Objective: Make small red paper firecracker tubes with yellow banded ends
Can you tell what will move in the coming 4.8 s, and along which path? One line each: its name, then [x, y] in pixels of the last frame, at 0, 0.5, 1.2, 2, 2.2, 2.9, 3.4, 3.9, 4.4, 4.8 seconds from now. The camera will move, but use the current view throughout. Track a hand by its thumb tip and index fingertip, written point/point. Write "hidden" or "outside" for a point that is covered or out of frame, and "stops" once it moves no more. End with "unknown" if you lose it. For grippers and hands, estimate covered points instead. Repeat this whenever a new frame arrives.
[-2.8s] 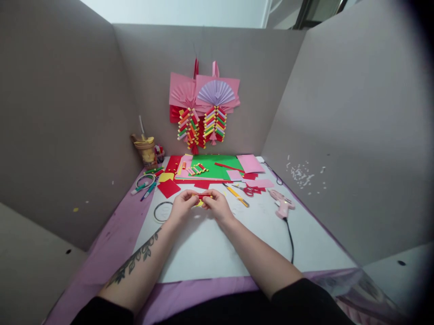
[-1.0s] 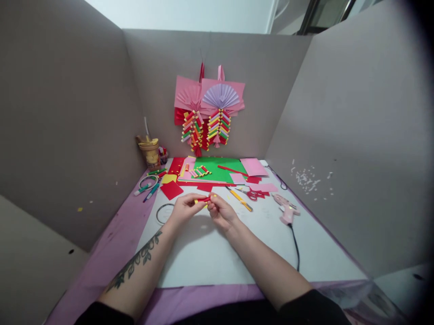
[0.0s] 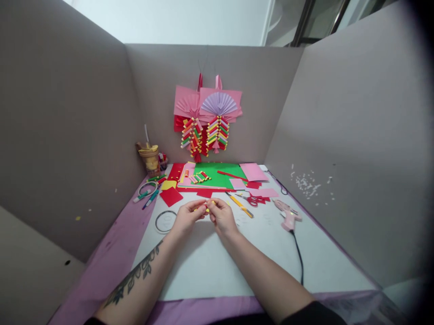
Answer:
right hand: [208, 202]/[208, 205] [212, 202]/[213, 205] [219, 196]/[221, 201] [208, 204]/[208, 201] [208, 205]/[209, 202] [207, 206]/[208, 204] [212, 202]/[213, 200] [208, 207]/[207, 207] [210, 203]/[210, 201] [209, 201]/[210, 200]

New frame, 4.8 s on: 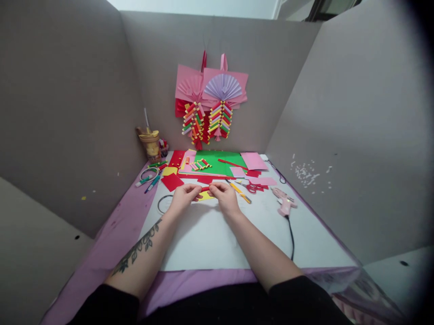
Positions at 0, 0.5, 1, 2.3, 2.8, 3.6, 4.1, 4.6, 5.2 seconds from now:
red paper with yellow trim (firecracker tube): [205, 189] [206, 198] [208, 199] [197, 194] [202, 189] stops
left hand: [202, 188]/[202, 190] [207, 202]/[208, 203] [209, 201]/[209, 202] [195, 193]/[194, 193] [200, 190]/[200, 185] stops
right hand: [210, 187]/[210, 186] [209, 188]/[207, 189] [210, 191]/[208, 191] [198, 194]/[199, 191] [206, 189]/[206, 188] [208, 190]/[208, 188] [209, 189]/[210, 187] [209, 190]/[208, 188] [207, 191]/[210, 185]

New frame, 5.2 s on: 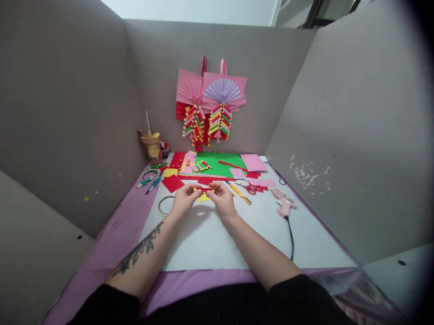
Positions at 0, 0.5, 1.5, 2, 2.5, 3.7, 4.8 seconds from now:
red paper with yellow trim (firecracker tube): [204, 190] [204, 190] [201, 190] [199, 188] [199, 191] [206, 200] [205, 199]
pink hot glue gun: [284, 202] [284, 202] [284, 202] [285, 202] hidden [223, 205] [223, 205]
left hand: [203, 191]/[201, 188] [203, 192]/[202, 188] [203, 193]/[199, 186] [200, 190]/[196, 183] [200, 192]/[196, 184] [206, 203]/[204, 192] [206, 201]/[203, 191]
right hand: [207, 192]/[210, 186] [207, 192]/[211, 186] [218, 183]/[221, 182] [283, 205]/[300, 205] unknown

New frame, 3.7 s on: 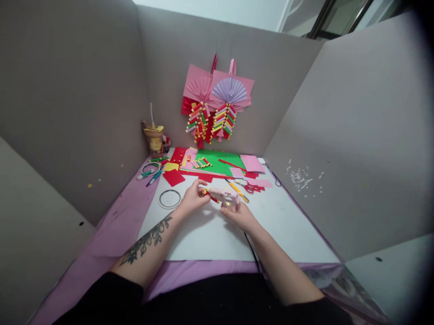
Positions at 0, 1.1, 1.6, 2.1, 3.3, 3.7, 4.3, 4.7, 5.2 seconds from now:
red paper with yellow trim (firecracker tube): [208, 195] [208, 194] [206, 190] [205, 187] [204, 184] [206, 186] [208, 187] stops
pink hot glue gun: [226, 200] [226, 200] hidden hidden [267, 193] [274, 197] [286, 203] stops
left hand: [209, 198]/[207, 187] [209, 195]/[206, 186] [207, 192]/[202, 183] [207, 189]/[199, 181] [203, 186]/[196, 179] [206, 188]/[198, 181] [207, 188]/[200, 182] stops

